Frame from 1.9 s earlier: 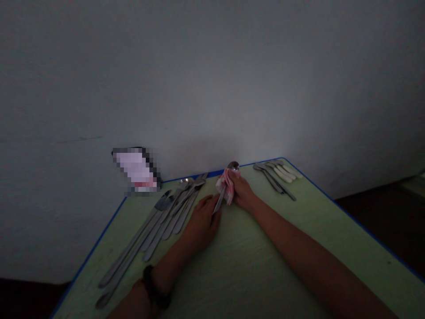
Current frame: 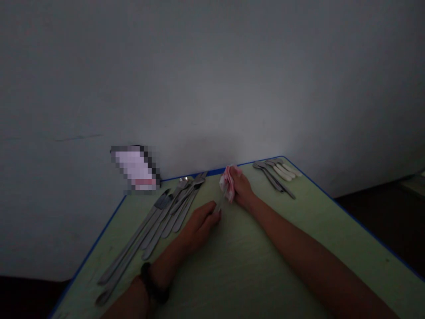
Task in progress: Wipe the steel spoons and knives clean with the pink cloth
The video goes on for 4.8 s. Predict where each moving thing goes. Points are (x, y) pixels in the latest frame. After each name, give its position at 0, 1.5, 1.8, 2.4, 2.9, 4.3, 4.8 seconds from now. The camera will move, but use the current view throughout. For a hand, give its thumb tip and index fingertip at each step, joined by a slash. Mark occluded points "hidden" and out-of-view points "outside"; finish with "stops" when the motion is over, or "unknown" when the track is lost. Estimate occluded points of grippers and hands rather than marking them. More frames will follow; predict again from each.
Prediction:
pink and white cloth: hidden (232, 203) (244, 194) (241, 204) (250, 191) (243, 197) (244, 194)
round-bowled steel spoon: (222, 197) (214, 198) (212, 191) (223, 201) (216, 193) (214, 194) (210, 190)
left hand: (219, 213)/(218, 223) (197, 190)/(201, 189) (192, 189)/(184, 177) (207, 196)/(209, 190) (191, 189)/(195, 188) (193, 187)/(200, 191) (177, 187)/(189, 186)

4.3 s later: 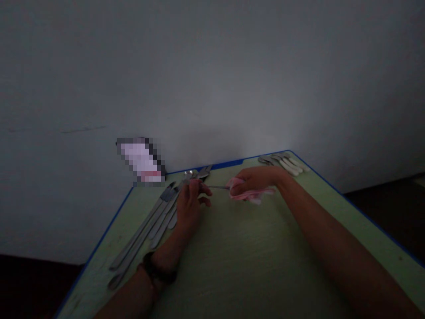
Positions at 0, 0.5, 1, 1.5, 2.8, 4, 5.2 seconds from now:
pink and white cloth: (247, 191) (249, 187) (243, 194) (233, 167) hidden (236, 168) (237, 160)
round-bowled steel spoon: (218, 187) (213, 183) (194, 183) (204, 180) (217, 192) (231, 186) (231, 181)
left hand: (197, 179)/(204, 184) (181, 179)/(192, 179) (204, 183)/(207, 179) (207, 184)/(213, 190) (222, 198)/(224, 210) (229, 203)/(230, 211) (226, 200)/(232, 203)
right hand: (233, 196)/(241, 198) (235, 190)/(240, 195) (227, 195)/(236, 199) (237, 148)/(233, 161) unknown

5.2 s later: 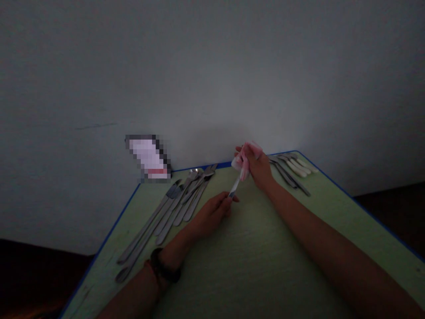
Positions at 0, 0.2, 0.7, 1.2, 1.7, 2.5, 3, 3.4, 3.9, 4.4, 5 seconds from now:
pink and white cloth: (244, 159) (243, 164) (238, 174) (235, 185) (237, 199) stops
round-bowled steel spoon: (238, 181) (235, 185) (223, 167) (226, 165) (230, 170) (285, 166) (284, 167) stops
left hand: (232, 200)/(238, 203) (231, 200)/(236, 204) (220, 187)/(224, 193) (221, 187)/(224, 195) (225, 195)/(216, 181) (225, 198)/(231, 191) stops
right hand: (248, 146)/(241, 151) (244, 150)/(237, 156) (236, 160)/(232, 171) (223, 170)/(223, 176) (227, 169)/(224, 175) (284, 164)/(283, 165) (285, 169)/(283, 170) (288, 169)/(283, 169) (285, 168)/(284, 166) (286, 166)/(284, 165) (269, 162)/(272, 158)

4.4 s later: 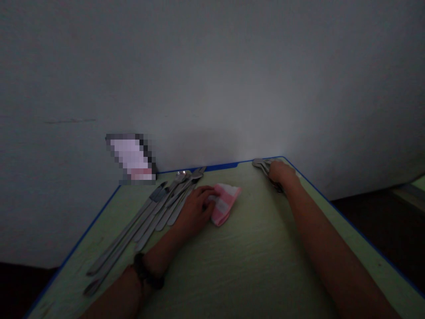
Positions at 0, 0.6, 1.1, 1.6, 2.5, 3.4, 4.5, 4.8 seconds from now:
pink and white cloth: (224, 203) (224, 203) (213, 204) (213, 205) (213, 203) (219, 208) (221, 186) (228, 182)
shiny steel spoon: (169, 191) (169, 191) (169, 193) (169, 195) (165, 186) (202, 209) (196, 193) (199, 197)
left hand: (212, 202)/(219, 195) (212, 202)/(219, 194) (193, 194)/(196, 187) (175, 197)/(169, 199) (173, 184)/(170, 193) (207, 210)/(208, 210) (200, 200)/(206, 197) (201, 201)/(205, 196)
right hand: (273, 172)/(271, 170) (257, 167)/(260, 164) (217, 184)/(221, 186) (217, 184)/(221, 187) (219, 183)/(222, 185) (224, 200)/(223, 191) (225, 198)/(219, 189) (220, 208)/(220, 191)

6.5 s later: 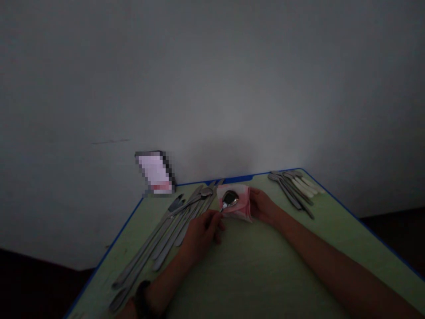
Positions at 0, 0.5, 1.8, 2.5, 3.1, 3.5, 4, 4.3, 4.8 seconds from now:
pink and white cloth: (236, 202) (237, 204) (242, 206) (237, 205) (242, 197) (243, 196) (241, 194) (236, 197) (235, 201)
left hand: (222, 214)/(223, 223) (223, 214)/(225, 222) (221, 216)/(223, 224) (224, 222)/(226, 229) (222, 218)/(223, 214) (224, 216)/(225, 216) (224, 219)/(227, 219) (226, 222)/(229, 224) (227, 223)/(228, 223)
right hand: (242, 196)/(238, 193) (239, 194)/(237, 192) (243, 192)/(241, 192) (249, 185)/(239, 187) (248, 188)/(240, 183) (247, 186)/(241, 183) (245, 184)/(240, 184) (240, 190)/(233, 188) (231, 199)/(233, 201)

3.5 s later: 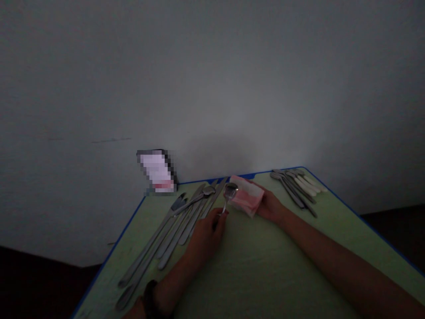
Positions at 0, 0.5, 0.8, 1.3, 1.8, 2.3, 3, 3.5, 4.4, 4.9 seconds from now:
pink and white cloth: (246, 195) (243, 193) (239, 196) (238, 200) (232, 196) (239, 191) (238, 194) (240, 193) (244, 191) (242, 198)
shiny steel spoon: (223, 211) (225, 212) (229, 216) (228, 217) (226, 207) (232, 213) (232, 211) (231, 212) (235, 215) (230, 213)
left hand: (227, 214)/(228, 215) (228, 218)/(230, 218) (230, 220)/(232, 223) (230, 221)/(231, 221) (226, 219)/(230, 223) (232, 224)/(231, 230) (230, 224)/(232, 233) (230, 220)/(233, 230) (234, 228)/(228, 246) (228, 220)/(225, 242)
right hand: (251, 185)/(244, 182) (248, 183)/(242, 182) (243, 188)/(236, 187) (234, 198)/(236, 199) (243, 187)/(232, 190) (242, 189)/(238, 185) (245, 187)/(242, 196) unknown

